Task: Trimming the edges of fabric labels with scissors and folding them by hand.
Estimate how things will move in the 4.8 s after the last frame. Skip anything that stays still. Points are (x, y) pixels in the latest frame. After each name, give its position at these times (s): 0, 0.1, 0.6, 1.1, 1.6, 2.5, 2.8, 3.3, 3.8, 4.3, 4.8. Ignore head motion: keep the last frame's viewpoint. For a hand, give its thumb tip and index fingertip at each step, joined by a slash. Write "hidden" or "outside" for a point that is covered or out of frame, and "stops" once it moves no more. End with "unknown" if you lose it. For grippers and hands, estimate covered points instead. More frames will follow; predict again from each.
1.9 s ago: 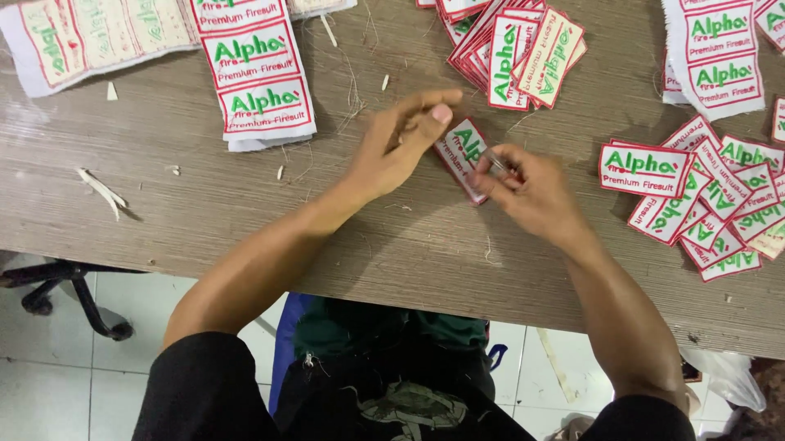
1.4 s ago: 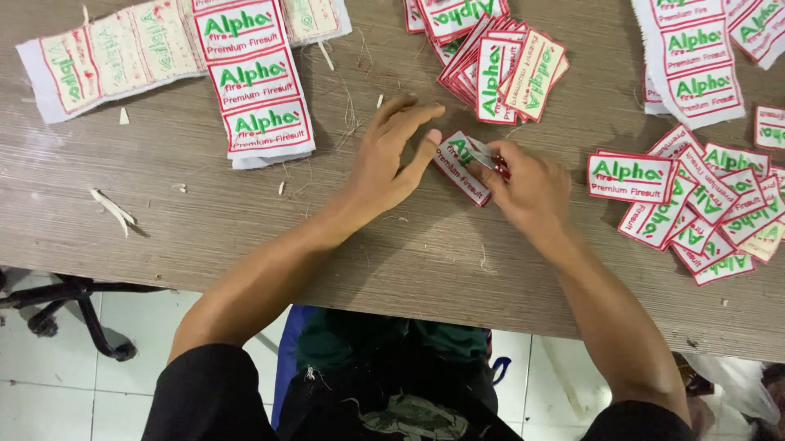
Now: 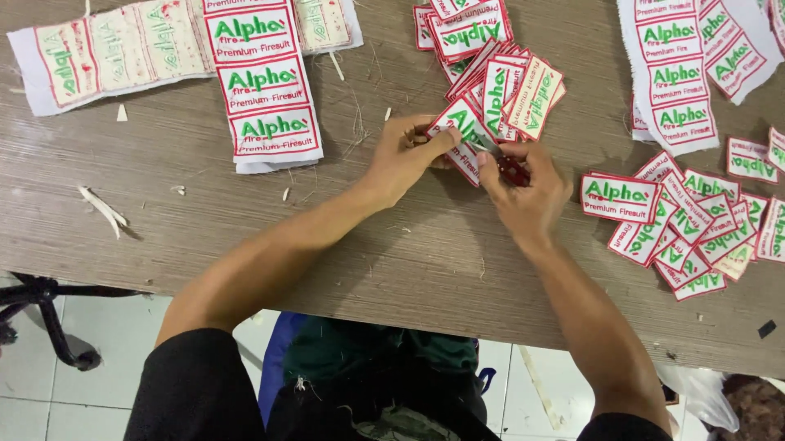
red-handled thread snips: (500, 158) (503, 158) (509, 160) (511, 164) (531, 176) (526, 172) (518, 167) (539, 149) (540, 176) (535, 165) (601, 134)
red-bordered Alpha fabric label: (466, 140) (468, 145) (473, 151) (472, 158) (496, 156) (491, 172) (477, 181) (493, 169) (494, 147) (483, 200) (532, 152)
left hand: (461, 131)/(461, 124) (462, 138)/(466, 133) (465, 143)/(464, 136) (432, 100)/(441, 88) (408, 80)/(417, 64) (471, 157)/(477, 146) (479, 154)/(485, 134) (476, 172)/(474, 159) (459, 136)/(478, 112) (485, 185)/(482, 187) (440, 115)/(453, 108)
right hand: (484, 151)/(506, 150) (484, 150)/(506, 147) (488, 148)/(505, 149) (491, 155)/(496, 168) (506, 159)/(512, 168) (506, 159)/(520, 158) (490, 161)/(492, 170) (508, 145)/(513, 160) (497, 170)/(507, 161) (484, 168)/(500, 152) (579, 120)/(569, 134)

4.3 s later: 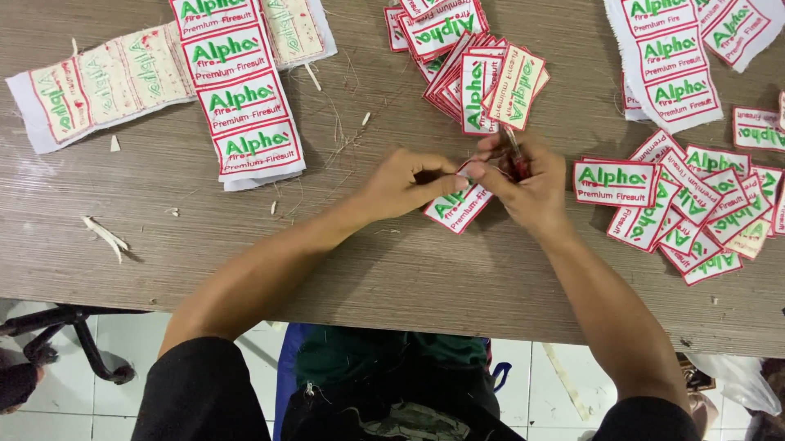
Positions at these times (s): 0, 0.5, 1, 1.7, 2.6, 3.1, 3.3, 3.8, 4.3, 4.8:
red-handled thread snips: (516, 157) (582, 119) (564, 127) (526, 143) (485, 149) (491, 151) (493, 155) (499, 153) (492, 158) (505, 154)
red-bordered Alpha fabric label: (462, 198) (508, 145) (493, 162) (467, 160) (446, 139) (450, 140) stops
left hand: (464, 183)/(463, 185) (413, 115)/(427, 108) (466, 212)/(461, 179) (459, 175)/(460, 157) (444, 144)/(448, 150) (444, 151)/(447, 156) (446, 153)/(449, 161) (446, 148)/(451, 151) (446, 149)/(444, 157) (449, 156)/(453, 146)
right hand: (465, 164)/(481, 147) (557, 107)/(550, 122) (542, 120)/(535, 125) (495, 136)/(498, 141) (469, 152)/(491, 140) (475, 153)/(492, 152) (475, 154)/(493, 154) (480, 153)/(499, 156) (474, 156)/(504, 152) (498, 169)/(507, 150)

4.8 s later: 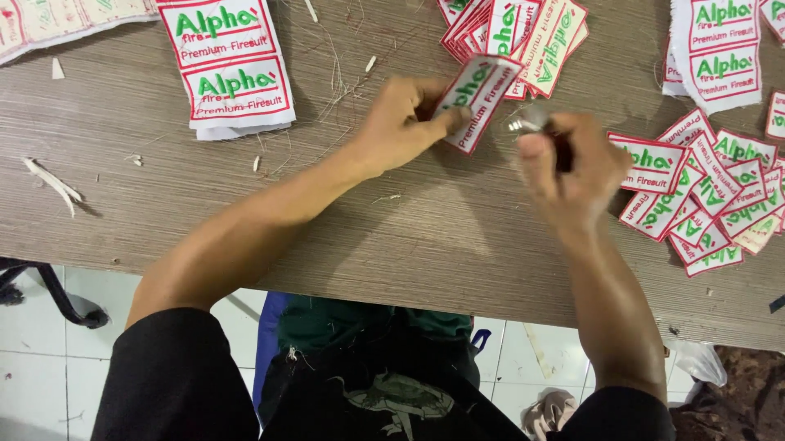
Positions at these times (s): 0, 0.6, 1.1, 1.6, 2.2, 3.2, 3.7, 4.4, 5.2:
red-handled thread snips: (537, 125) (519, 128) (515, 139) (542, 126) (538, 122) (536, 136) (530, 139) (527, 143) (520, 140)
red-bordered Alpha fabric label: (475, 102) (479, 94) (487, 107) (485, 101) (484, 102) (493, 85) (485, 90) stops
left hand: (468, 120)/(472, 109) (472, 116)/(477, 74) (480, 132)/(481, 77) (476, 125)/(475, 61) (477, 123)/(471, 70) (473, 125)/(477, 99) (480, 132)/(479, 90) stops
right hand: (529, 143)/(538, 120) (501, 131)/(526, 129) (489, 131)/(503, 110) (527, 127)/(532, 121) (522, 132)/(527, 140) (519, 135)/(549, 132) (516, 136)/(547, 136) (509, 138)/(539, 137) (507, 138)/(539, 139)

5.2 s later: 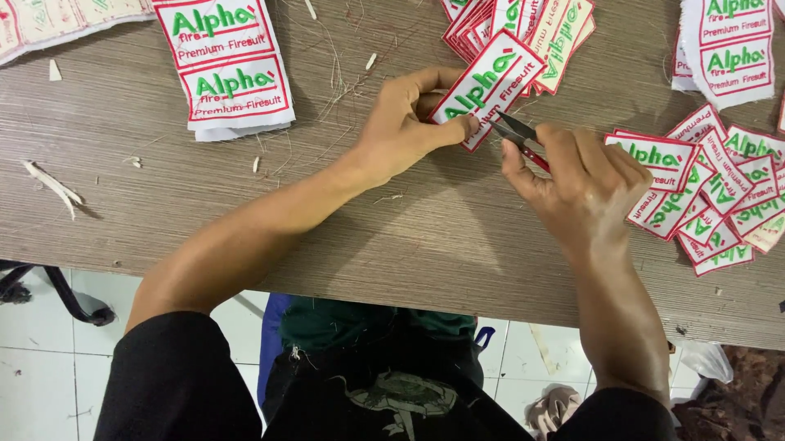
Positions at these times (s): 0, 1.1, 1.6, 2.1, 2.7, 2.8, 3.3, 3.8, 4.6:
red-handled thread snips: (524, 140) (536, 137) (548, 130) (529, 117) (521, 122) (522, 126) (518, 128) (581, 116) (579, 116)
red-bordered Alpha fabric label: (488, 89) (490, 87) (512, 92) (505, 78) (497, 82) (495, 85) (503, 87) (530, 91) (520, 99)
left hand: (478, 128)/(477, 87) (478, 126)/(476, 82) (472, 121)/(482, 109) (475, 108)/(482, 96) (479, 109)/(482, 115) (478, 109)/(482, 117) (478, 111)/(480, 123) (472, 144)/(488, 114) (491, 153)/(489, 122)
right hand: (511, 137)/(544, 138) (514, 134)/(536, 130) (520, 110)/(518, 127) (514, 125)/(542, 112) (499, 123)/(527, 123) (502, 121)/(521, 131) (498, 123)/(517, 136) (540, 104)/(535, 127) (538, 101)/(534, 121)

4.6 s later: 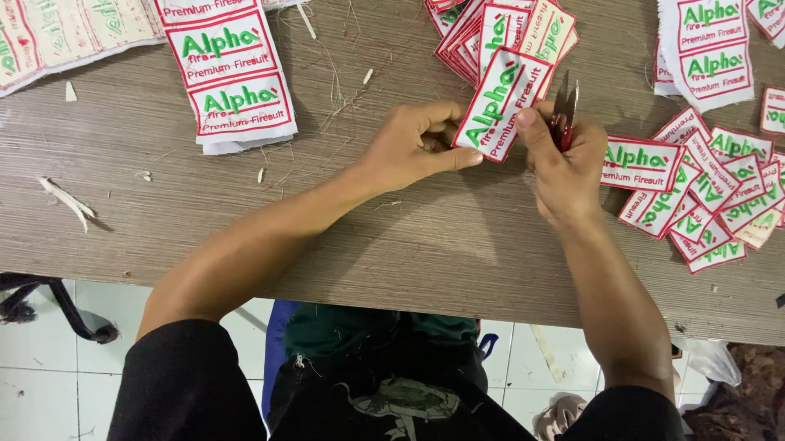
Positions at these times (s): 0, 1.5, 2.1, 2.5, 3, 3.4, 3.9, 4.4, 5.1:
red-handled thread snips: (564, 120) (640, 49) (553, 126) (590, 117) (603, 118) (530, 140) (516, 149) (531, 144) (576, 123)
red-bordered Alpha fabric label: (503, 104) (648, 189) stops
red-bordered Alpha fabric label: (548, 34) (558, 57) (514, 114) (564, 91) (491, 79) (488, 81) (487, 83) (487, 84) (528, 114)
left hand: (481, 156)/(479, 128) (459, 103)/(472, 92) (479, 140)/(480, 117) (472, 158)/(463, 180) (461, 109)/(462, 111) (461, 106)/(464, 108) (460, 107)/(465, 103) (465, 104)/(467, 98) (464, 114)/(481, 66)
right hand: (525, 107)/(522, 127) (602, 38)/(598, 50) (500, 118)/(509, 138) (556, 91)/(548, 125) (566, 100)/(542, 117) (512, 141)/(538, 130) (499, 148)/(520, 137) (496, 135)/(482, 156) (536, 112)/(533, 140)

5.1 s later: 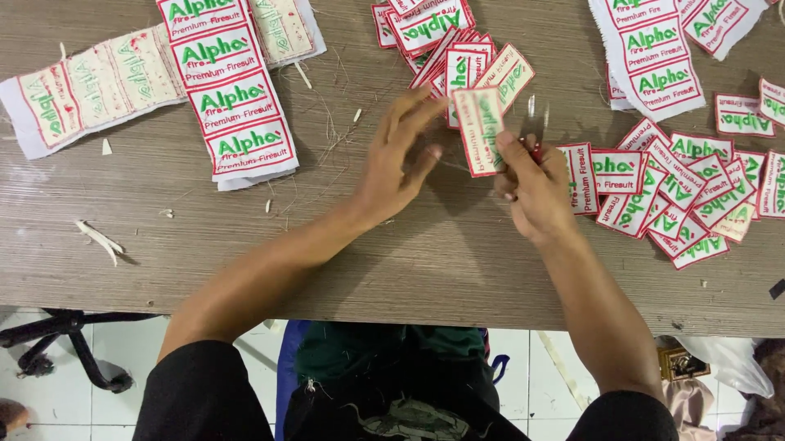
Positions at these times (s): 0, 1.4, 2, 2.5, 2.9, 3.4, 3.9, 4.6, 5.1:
red-handled thread snips: (535, 138) (516, 154) (512, 162) (576, 133) (581, 133) (533, 153) (547, 143) (502, 155) (494, 151)
red-bordered Alpha fabric label: (482, 131) (445, 177) (446, 174) (499, 121) (505, 121) (462, 140) (486, 137) (465, 157) (468, 172)
left hand: (437, 138)/(444, 98) (455, 159)/(459, 131) (428, 127)/(441, 129) (451, 214)/(453, 201) (443, 153)/(446, 172) (446, 151)/(432, 129) (391, 111)/(403, 87) (447, 136)/(449, 125) (450, 150)/(456, 137)
right hand: (500, 132)/(501, 156) (491, 161)/(510, 157) (489, 158)/(490, 166) (548, 116)/(540, 131) (555, 118)/(546, 130) (509, 141)/(503, 154) (522, 131)/(543, 170) (484, 158)/(513, 147) (478, 155)/(505, 143)

